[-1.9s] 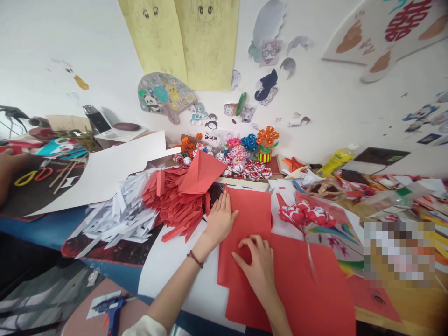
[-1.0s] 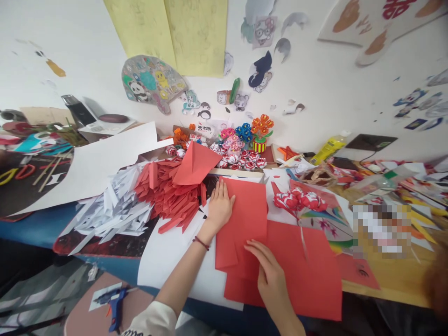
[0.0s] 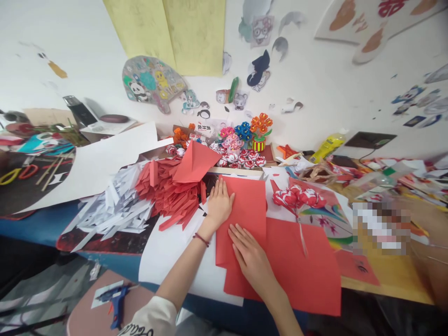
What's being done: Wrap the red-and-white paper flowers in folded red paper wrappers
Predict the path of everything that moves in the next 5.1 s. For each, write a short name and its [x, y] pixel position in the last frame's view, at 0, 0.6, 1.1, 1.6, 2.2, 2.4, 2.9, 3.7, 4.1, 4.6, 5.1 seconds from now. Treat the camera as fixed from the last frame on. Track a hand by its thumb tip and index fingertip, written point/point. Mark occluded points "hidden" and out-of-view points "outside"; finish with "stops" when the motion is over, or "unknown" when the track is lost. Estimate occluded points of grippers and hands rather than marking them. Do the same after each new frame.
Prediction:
folded red paper wrapper: [242, 219] [242, 217] [240, 221] [239, 223] [240, 223] [242, 224] [234, 220] [232, 214] stops
left hand: [233, 194]/[225, 181] [233, 189]/[221, 178] [227, 231]/[221, 213] [223, 294]/[221, 267] [227, 216]/[227, 202] [225, 217]/[227, 202] [225, 217]/[227, 202] [234, 231]/[240, 219] [230, 229]/[239, 229] [233, 235]/[240, 239] [232, 236]/[245, 239]
right hand: [237, 245]/[226, 229] [238, 246]/[227, 230] [238, 248]/[226, 231] [237, 249]/[226, 232] [262, 232]/[269, 221] [259, 228]/[263, 218] [244, 218]/[245, 200] [241, 207]/[243, 192] [239, 199]/[244, 188] [238, 203]/[239, 191] [248, 193]/[252, 181]

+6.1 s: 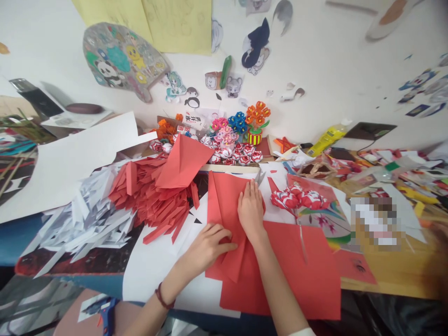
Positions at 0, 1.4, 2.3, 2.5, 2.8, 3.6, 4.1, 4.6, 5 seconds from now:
left hand: [228, 245]/[238, 246] [224, 241]/[235, 246] [227, 248]/[234, 247] [228, 249]/[234, 249] [227, 249]/[233, 250] [232, 265]/[237, 244] [229, 260]/[235, 246] stops
right hand: [244, 194]/[248, 182] [235, 194]/[245, 183] [244, 242]/[242, 219] [245, 242]/[241, 220] [241, 242]/[240, 219] [236, 254]/[240, 229] [247, 273]/[239, 249] [244, 230]/[243, 208] [242, 220]/[244, 201]

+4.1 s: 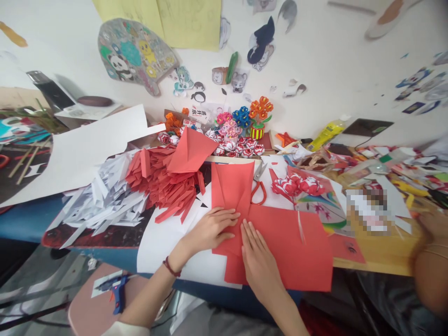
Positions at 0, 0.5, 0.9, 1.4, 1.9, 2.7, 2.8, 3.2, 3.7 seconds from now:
left hand: [233, 236]/[239, 225] [234, 237]/[239, 225] [234, 236]/[240, 225] [234, 236]/[239, 225] [234, 235]/[239, 225] [234, 234]/[236, 226] [234, 234]/[236, 226] [234, 232]/[237, 213] [230, 203]/[222, 186]
right hand: [249, 248]/[242, 226] [246, 212]/[246, 192] [245, 204]/[246, 188] [245, 183]/[250, 173] [243, 186]/[248, 174] [242, 264]/[239, 241] [242, 274]/[239, 251] [248, 235]/[245, 216] [237, 206]/[239, 189]

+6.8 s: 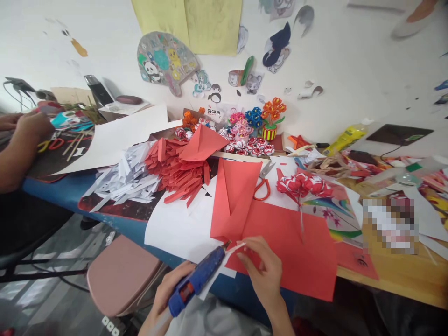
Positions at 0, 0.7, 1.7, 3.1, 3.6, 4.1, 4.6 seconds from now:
blue hot glue gun: [196, 280] [198, 269] [200, 269] [216, 256] stops
small white paper scrap: [221, 268] [220, 260] [219, 261] [231, 246] stops
left hand: [180, 296]/[186, 270] [179, 291]/[187, 265] [183, 290]/[191, 267] [201, 280]/[206, 255] stops
right hand: [241, 251]/[240, 246] [236, 254]/[232, 258] [236, 241]/[237, 234] [245, 240]/[244, 238] stops

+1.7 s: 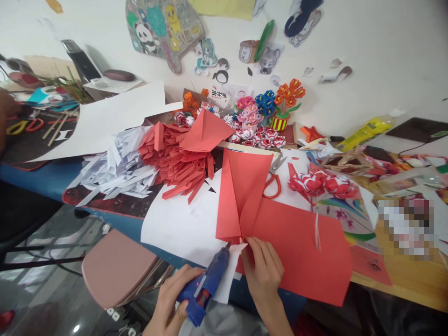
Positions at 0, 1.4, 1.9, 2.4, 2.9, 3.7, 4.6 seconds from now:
blue hot glue gun: [207, 285] [224, 268] [225, 272] [224, 271] [223, 269] [223, 266] [93, 285]
small white paper scrap: [229, 273] [242, 254] [242, 259] [242, 257] [242, 256] [241, 255] [101, 259]
left hand: [186, 304]/[194, 274] [205, 288]/[210, 261] [206, 294]/[213, 265] [205, 292]/[213, 264] [205, 289]/[209, 262] [204, 286]/[210, 261] [88, 316]/[67, 299]
right hand: [246, 246]/[247, 239] [255, 245]/[255, 243] [256, 244]/[256, 243] [256, 244]/[257, 244] [258, 244]/[258, 244] [258, 244]/[257, 245] [255, 249]/[255, 248]

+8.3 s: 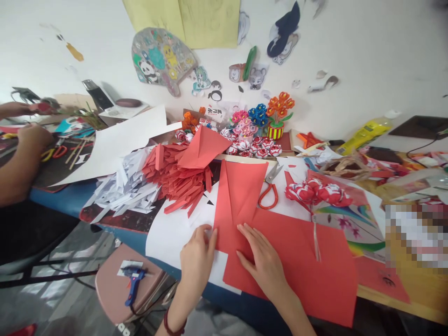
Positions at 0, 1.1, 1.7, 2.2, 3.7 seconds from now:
folded red paper wrapper: [238, 202] [251, 168] [256, 148] [294, 143] [271, 142]
left hand: [212, 231]/[210, 229] [231, 229]/[231, 223] [229, 207]/[229, 203] [225, 189]/[229, 203] [210, 183]/[210, 203]
right hand: [243, 249]/[240, 226] [247, 220]/[243, 220] [269, 181]/[268, 183] [255, 187]/[255, 195] [294, 160]/[290, 180]

